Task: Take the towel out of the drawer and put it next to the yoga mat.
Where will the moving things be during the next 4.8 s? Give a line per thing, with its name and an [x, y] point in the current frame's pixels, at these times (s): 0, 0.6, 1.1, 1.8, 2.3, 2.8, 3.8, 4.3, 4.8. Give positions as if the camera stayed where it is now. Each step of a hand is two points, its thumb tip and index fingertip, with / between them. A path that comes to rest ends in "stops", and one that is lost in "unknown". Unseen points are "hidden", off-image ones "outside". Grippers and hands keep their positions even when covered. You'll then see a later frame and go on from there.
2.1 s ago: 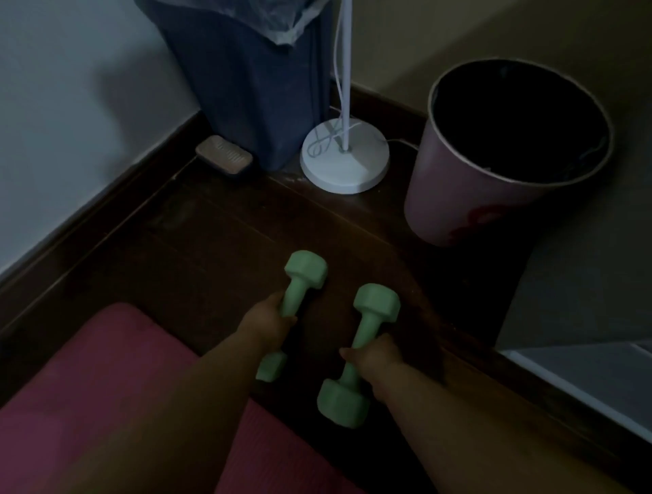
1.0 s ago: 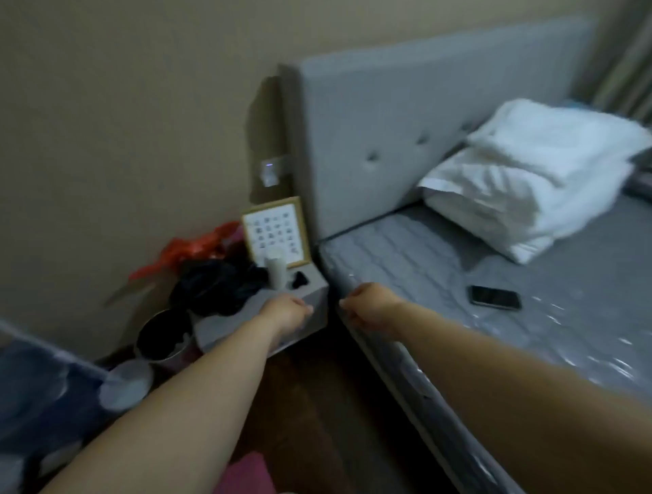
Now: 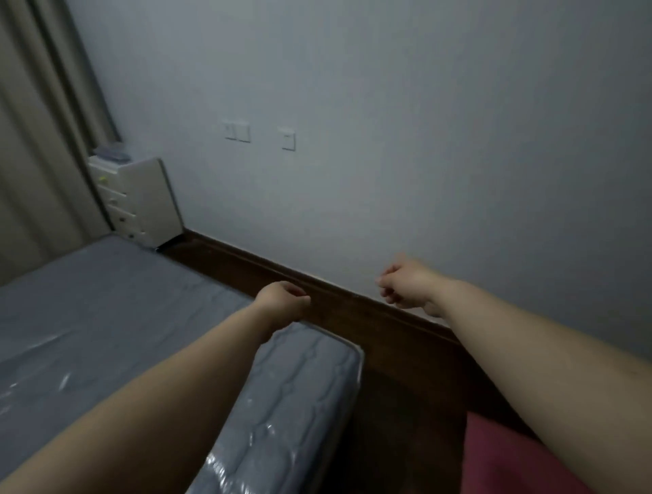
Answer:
left hand: [310, 298]/[306, 296] [384, 217]/[377, 218] [332, 169]/[326, 172] [215, 148]/[211, 151] [155, 134]/[152, 135] [98, 130]/[97, 134] [97, 139]/[97, 141] [91, 156]/[99, 154] [93, 166]/[103, 160]
right hand: [380, 281]/[383, 282] [416, 202]/[416, 204] [354, 161]/[355, 162] [229, 145]/[231, 146] [167, 135]/[169, 134] [112, 131]/[113, 131] [115, 141]/[116, 143] [96, 157]/[107, 157] [100, 166]/[113, 163]

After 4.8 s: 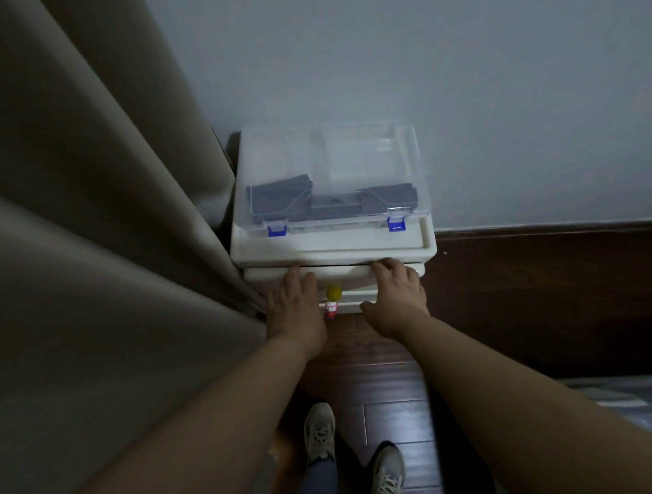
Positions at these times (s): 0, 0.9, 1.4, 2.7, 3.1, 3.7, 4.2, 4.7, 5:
white plastic drawer with yellow knob: [334, 279] [336, 336] [339, 331] [339, 331] [339, 331] [335, 332] [339, 295] [342, 279] [342, 279]
gray and white striped towel: hidden [342, 318] [341, 310] [340, 154] [338, 161] stops
left hand: [319, 310]/[310, 264] [311, 379]/[307, 353] [324, 325]/[293, 313] [304, 180]/[291, 140] [305, 204]/[297, 159] [332, 394]/[333, 373] [320, 321]/[331, 268] [322, 276]/[331, 244] [305, 196]/[293, 161]
right hand: [362, 300]/[371, 259] [393, 365]/[389, 348] [361, 330]/[390, 300] [381, 180]/[392, 134] [393, 209]/[401, 179] [392, 397]/[386, 367] [381, 307]/[391, 254] [380, 275]/[375, 244] [414, 199]/[413, 174]

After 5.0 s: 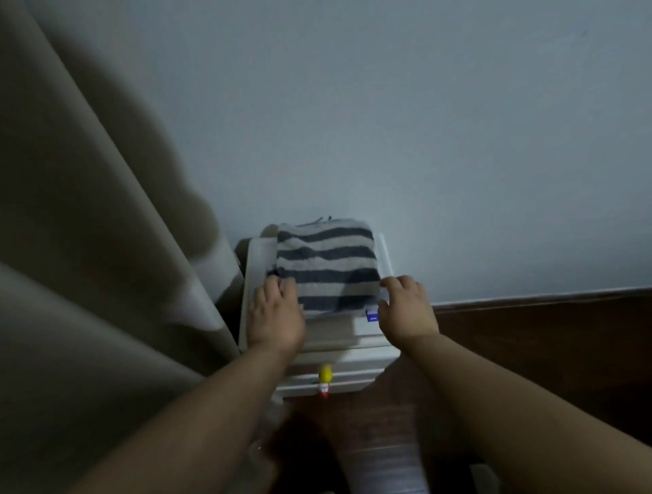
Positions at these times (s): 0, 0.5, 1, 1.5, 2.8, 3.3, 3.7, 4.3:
gray and white striped towel: [326, 266] [328, 262] [357, 258] [651, 225] outside outside outside hidden
left hand: [301, 300]/[293, 274] [314, 255]/[279, 235] [338, 254]/[336, 221] [635, 206]/[651, 174] outside outside outside unknown
right hand: [382, 300]/[380, 280] [357, 253]/[373, 230] [386, 257]/[385, 225] outside outside outside outside unknown

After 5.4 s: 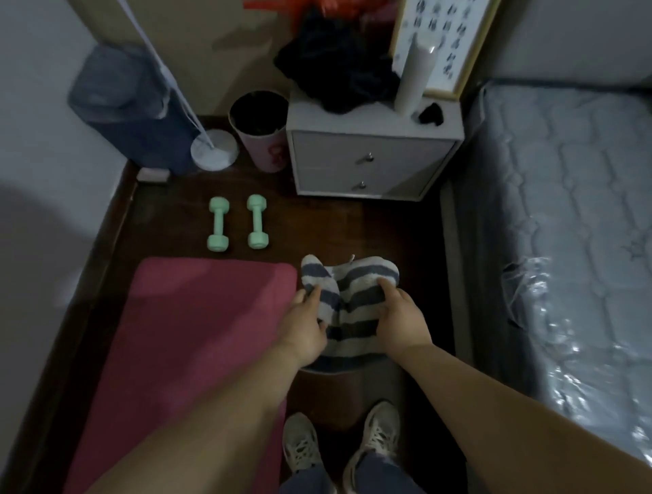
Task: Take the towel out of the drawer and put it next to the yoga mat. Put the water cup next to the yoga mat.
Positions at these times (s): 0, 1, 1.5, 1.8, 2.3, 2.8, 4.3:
gray and white striped towel: [348, 312] [334, 310] stops
white cylindrical water cup: [416, 74] [416, 74] [416, 74] [416, 74] [411, 69] [412, 24] [319, 407]
left hand: [324, 316]/[316, 277] [322, 294]/[326, 276] [375, 29]/[371, 18] [389, 33]/[381, 19] [392, 53]/[372, 33] [415, 57]/[366, 3] [324, 439]/[312, 408]
right hand: [387, 308]/[381, 272] [372, 287]/[372, 260] [479, 54]/[481, 20] [442, 48]/[458, 17] [420, 62]/[421, 45] outside [333, 432]/[325, 408]

